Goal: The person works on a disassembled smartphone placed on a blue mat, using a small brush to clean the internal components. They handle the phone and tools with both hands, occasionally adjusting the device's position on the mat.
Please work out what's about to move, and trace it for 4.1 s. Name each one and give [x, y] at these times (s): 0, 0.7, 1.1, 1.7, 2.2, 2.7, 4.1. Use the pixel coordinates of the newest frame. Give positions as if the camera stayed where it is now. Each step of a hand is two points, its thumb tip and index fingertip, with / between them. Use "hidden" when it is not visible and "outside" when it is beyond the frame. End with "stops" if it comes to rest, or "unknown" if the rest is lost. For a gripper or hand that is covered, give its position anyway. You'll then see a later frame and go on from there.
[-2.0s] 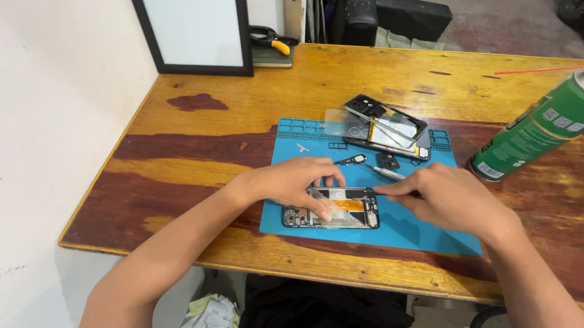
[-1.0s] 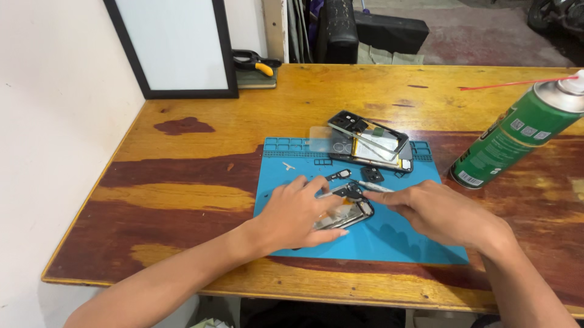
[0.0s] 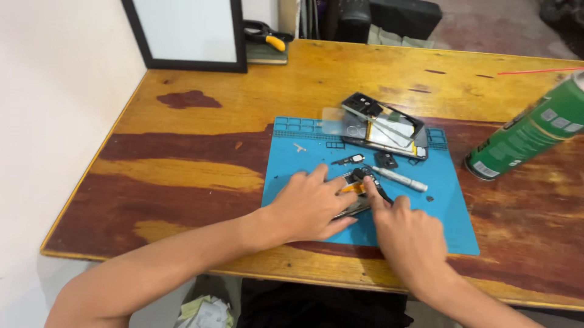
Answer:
small black cleaning brush: [383, 195] [381, 200] [380, 222] [379, 212] [387, 199] [377, 201] [384, 194]
right hand: [395, 219]/[369, 180] [391, 221]/[372, 184] [384, 226]/[370, 187] [385, 231]/[368, 188] [393, 227]/[373, 189] [392, 225]/[363, 184] [402, 216]/[371, 178]

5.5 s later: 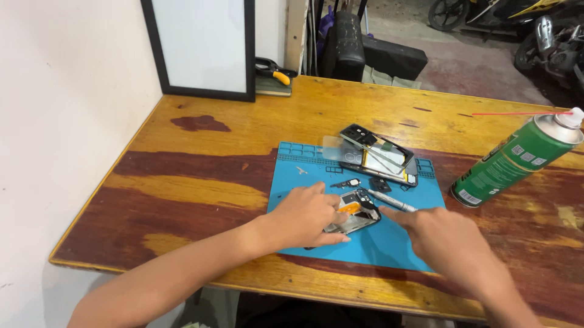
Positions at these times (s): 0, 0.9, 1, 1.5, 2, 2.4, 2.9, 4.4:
disassembled smartphone chassis: [340, 217] [331, 229] stops
small black cleaning brush: [401, 219] [381, 179] stops
left hand: [345, 243]/[342, 221] [333, 227]/[331, 216] [331, 229]/[330, 222] [328, 232]/[328, 228] [338, 226]/[335, 218] [333, 223]/[347, 214] [333, 244]/[341, 213] [325, 241]/[324, 213]
right hand: [412, 231]/[381, 206] [378, 213]/[370, 194] [374, 237]/[361, 216] [375, 240]/[374, 232] [388, 226]/[389, 217] [372, 245]/[357, 228] [358, 256]/[348, 236] [361, 227]/[342, 204]

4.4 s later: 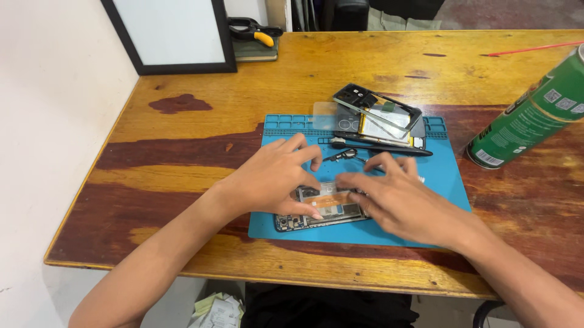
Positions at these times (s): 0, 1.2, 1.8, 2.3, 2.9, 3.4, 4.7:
disassembled smartphone chassis: [322, 206] [319, 213] [319, 210] [347, 207] [323, 210] [323, 216] [273, 120]
small black cleaning brush: [381, 149] [381, 149] [381, 149] [381, 149] [381, 149] [381, 149] [340, 161]
left hand: [315, 222]/[313, 191] [313, 195]/[303, 193] [309, 202]/[309, 193] [307, 206]/[307, 203] [298, 203]/[298, 194] [294, 244]/[287, 190] [272, 139]/[247, 129]
right hand: [354, 203]/[332, 179] [348, 241]/[324, 178] [355, 229]/[350, 222] [369, 167]/[365, 169] [400, 137]/[399, 130] [384, 182]/[389, 168] [352, 176]/[341, 155]

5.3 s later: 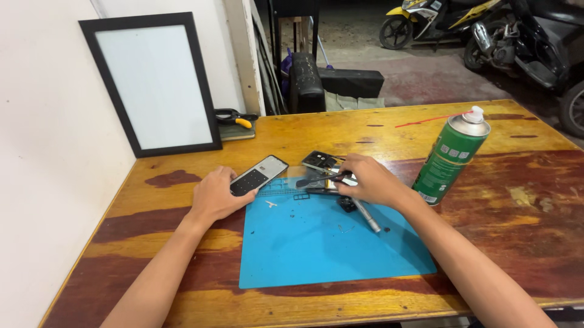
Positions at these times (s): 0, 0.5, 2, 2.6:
small black cleaning brush: [333, 178] [353, 200] [354, 177] [333, 223]
silver precision screwdriver: [366, 216] [366, 216] [392, 201] [389, 185]
right hand: [339, 187]/[343, 177] [356, 209]/[369, 198] [366, 182]/[368, 178] [347, 230]/[348, 218]

